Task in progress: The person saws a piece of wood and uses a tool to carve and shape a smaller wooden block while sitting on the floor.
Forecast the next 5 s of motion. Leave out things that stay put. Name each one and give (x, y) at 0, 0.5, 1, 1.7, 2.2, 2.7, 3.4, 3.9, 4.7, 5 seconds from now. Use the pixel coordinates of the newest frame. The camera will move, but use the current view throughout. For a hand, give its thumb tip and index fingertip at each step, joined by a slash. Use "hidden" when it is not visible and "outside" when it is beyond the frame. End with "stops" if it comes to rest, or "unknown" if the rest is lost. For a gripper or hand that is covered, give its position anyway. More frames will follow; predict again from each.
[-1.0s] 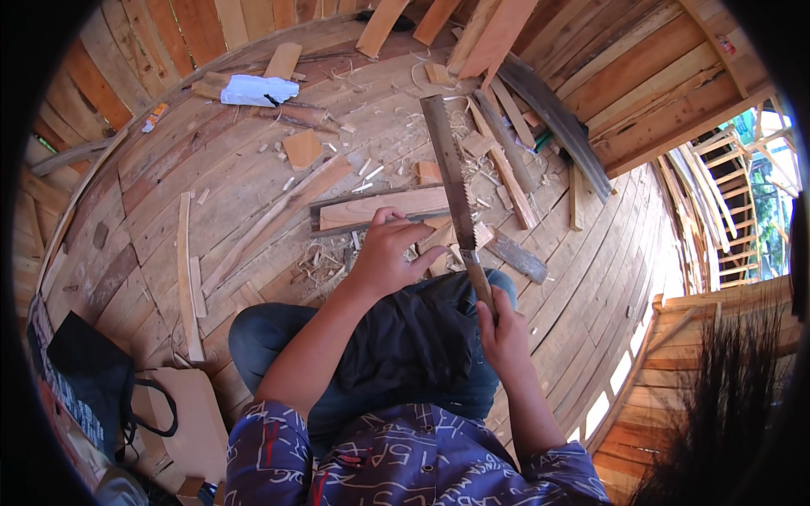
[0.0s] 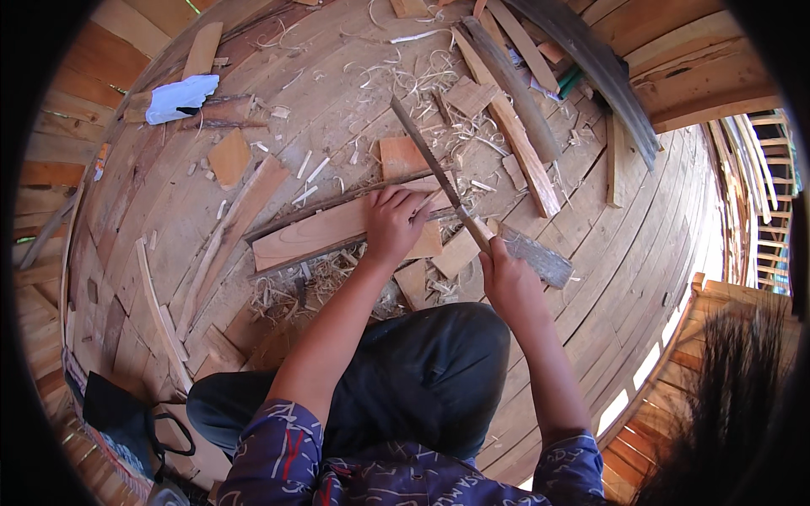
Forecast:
hand saw with wooden handle: (445, 185) (431, 199) (437, 190) (439, 180) (438, 182) (442, 183) (436, 180) (434, 177) (434, 175) (435, 186)
right hand: (482, 256)/(494, 255) (472, 259)/(482, 258) (476, 263)/(489, 261) (475, 252)/(487, 254) (474, 253)/(486, 254) (481, 256)/(492, 255) (476, 250)/(488, 249) (476, 249)/(489, 245) stops

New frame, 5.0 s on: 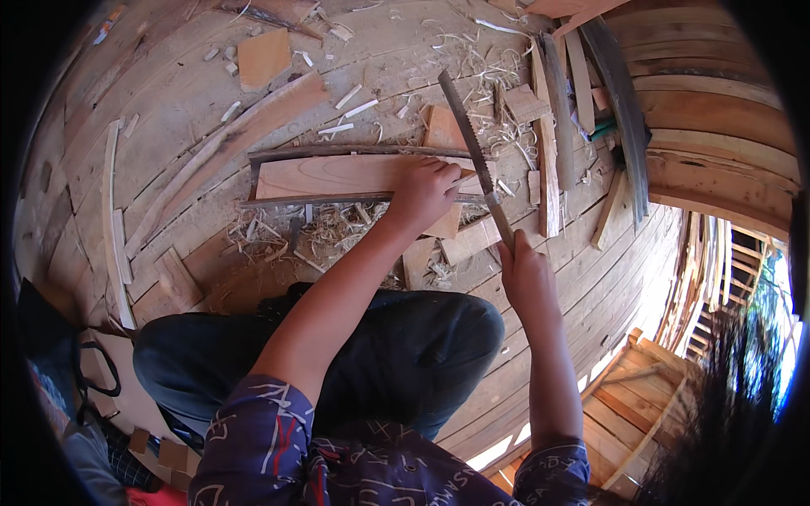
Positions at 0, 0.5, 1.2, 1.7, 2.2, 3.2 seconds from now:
hand saw with wooden handle: (481, 168) (502, 145) (483, 167) (485, 163) (507, 161) (558, 239)
small thin wooden block: (463, 178) (477, 160) (464, 176) (464, 170) (481, 173) (504, 262)
left hand: (457, 174)/(452, 171) (468, 168)/(462, 165) (463, 173)/(456, 169) (462, 178)/(456, 171) (475, 175)/(471, 171) (510, 266)/(508, 257)
right hand: (502, 238)/(516, 241) (514, 232)/(525, 240) (503, 233)/(515, 239) (500, 234)/(514, 243) (511, 244)/(519, 252) (519, 365)/(522, 365)

